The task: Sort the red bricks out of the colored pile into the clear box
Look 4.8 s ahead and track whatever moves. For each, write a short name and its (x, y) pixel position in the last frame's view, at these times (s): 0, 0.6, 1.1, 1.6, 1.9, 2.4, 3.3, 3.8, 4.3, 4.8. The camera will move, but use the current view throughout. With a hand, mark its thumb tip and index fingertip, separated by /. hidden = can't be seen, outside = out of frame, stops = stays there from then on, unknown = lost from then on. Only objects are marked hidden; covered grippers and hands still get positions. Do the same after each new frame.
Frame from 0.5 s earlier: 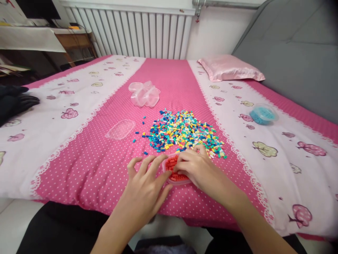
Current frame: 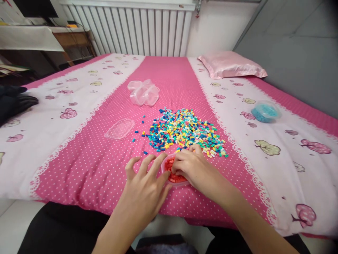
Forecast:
long red brick: hidden (188, 164) (182, 161) (185, 159) (186, 159) (179, 163) (177, 162) (181, 161) stops
left hand: (171, 181)/(171, 174) (175, 182)/(174, 176) (179, 184)/(178, 174) (188, 184)/(189, 170) (192, 185)/(192, 171) (172, 185)/(179, 175) (170, 179)/(175, 169) (178, 184)/(177, 169) (179, 188)/(179, 170) (174, 185)/(183, 168)
right hand: (171, 169)/(175, 175) (189, 160)/(188, 161) (187, 165)/(183, 163) (199, 153)/(190, 154) (202, 154)/(194, 154) (190, 165)/(186, 169) (185, 166)/(182, 169) (196, 162)/(192, 166) (191, 165)/(190, 167) (215, 156)/(213, 157)

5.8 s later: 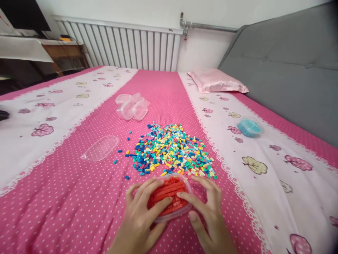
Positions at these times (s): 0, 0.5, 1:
right hand: (189, 210)/(179, 196) (218, 194)/(206, 182) (204, 166)/(198, 165)

